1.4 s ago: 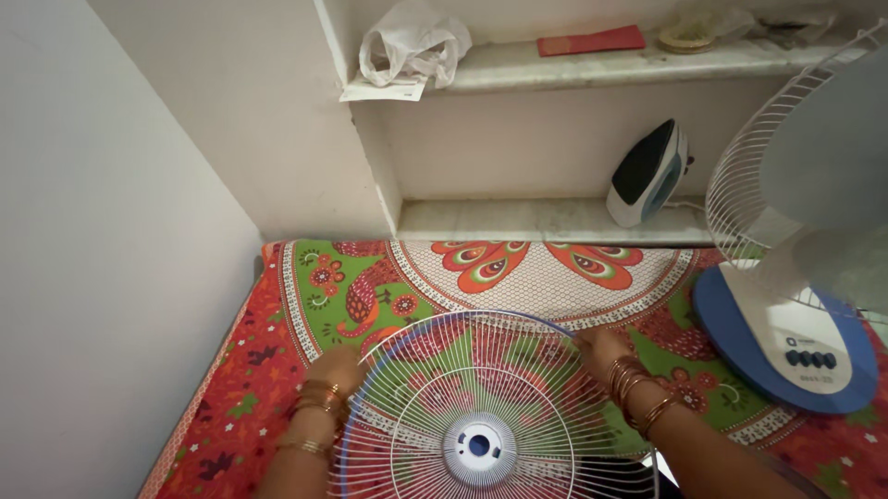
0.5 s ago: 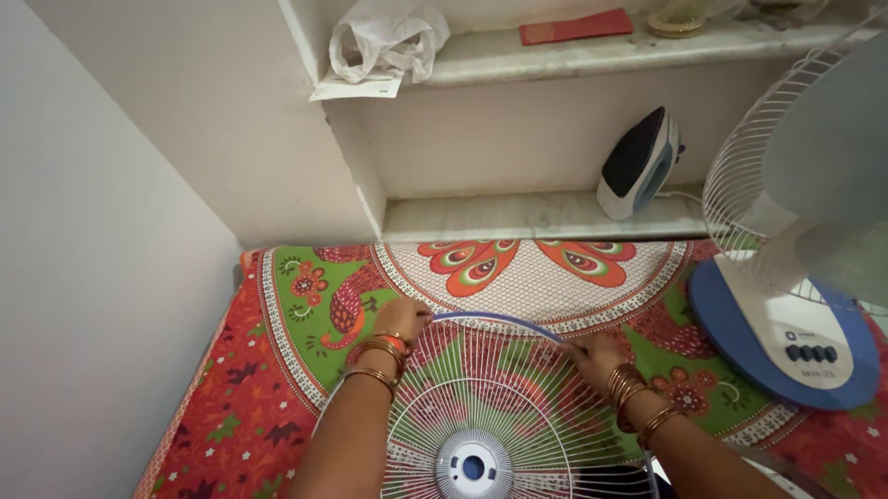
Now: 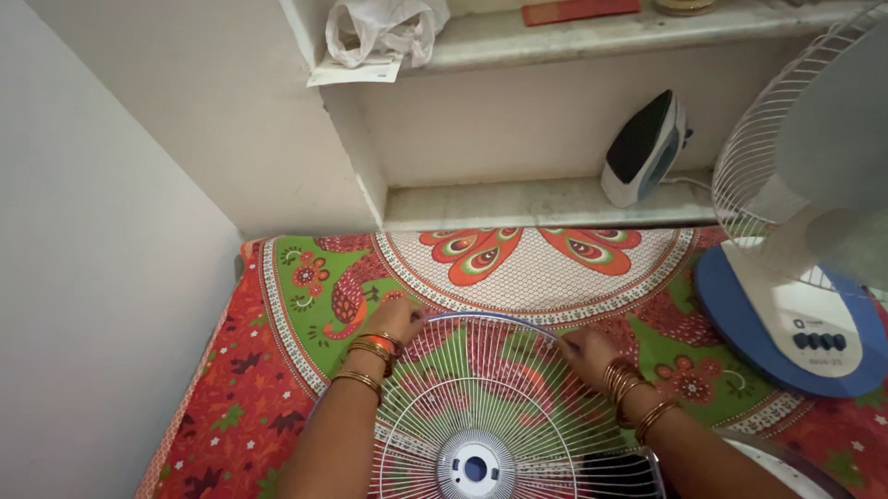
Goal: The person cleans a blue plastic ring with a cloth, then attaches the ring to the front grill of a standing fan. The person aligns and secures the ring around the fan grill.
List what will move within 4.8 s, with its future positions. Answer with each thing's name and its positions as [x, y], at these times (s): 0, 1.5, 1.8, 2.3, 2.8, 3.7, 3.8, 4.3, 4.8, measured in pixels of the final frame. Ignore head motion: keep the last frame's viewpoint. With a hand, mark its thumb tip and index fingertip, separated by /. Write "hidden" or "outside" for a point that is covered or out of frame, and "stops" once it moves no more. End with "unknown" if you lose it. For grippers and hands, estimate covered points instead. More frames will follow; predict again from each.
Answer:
white wire fan grill with blue plastic rim ring: [476, 464] [454, 473] [446, 468] [470, 475] [470, 484] [467, 476] [471, 475] [474, 466] [465, 469]
left hand: [423, 319]/[423, 317] [458, 324]/[457, 307] [478, 325]/[478, 324] [435, 328]/[434, 325] [429, 332]/[430, 336] [399, 339]/[403, 333] [395, 340]/[398, 338] [432, 321]/[432, 306] [452, 310]/[453, 315]
right hand: [559, 343]/[568, 353] [536, 343]/[533, 332] [508, 333]/[506, 325] [531, 335]/[535, 332] [527, 334]/[527, 330] [555, 347]/[553, 344] [550, 341]/[553, 337] [533, 326]/[532, 320] [544, 334]/[544, 325]

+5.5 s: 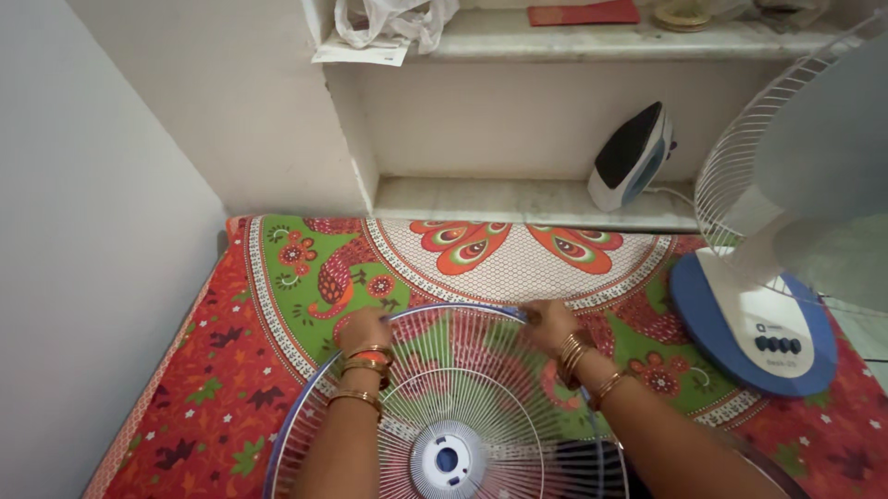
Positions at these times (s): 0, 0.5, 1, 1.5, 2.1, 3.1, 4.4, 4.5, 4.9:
white wire fan grill with blue plastic rim ring: [447, 457] [451, 458] [449, 452] [452, 387] [499, 366] [505, 384] stops
left hand: [385, 320]/[388, 312] [377, 329]/[375, 326] [464, 308]/[462, 298] [420, 222]/[456, 205] [494, 212]/[494, 166] [529, 217]/[533, 197] [537, 229]/[547, 196] [539, 228]/[549, 195] [532, 204]/[533, 182]
right hand: [520, 328]/[520, 313] [521, 326]/[527, 322] [524, 320]/[529, 315] [539, 243]/[548, 231] [588, 220]/[597, 201] [566, 230]/[564, 214] [578, 222]/[581, 213] stops

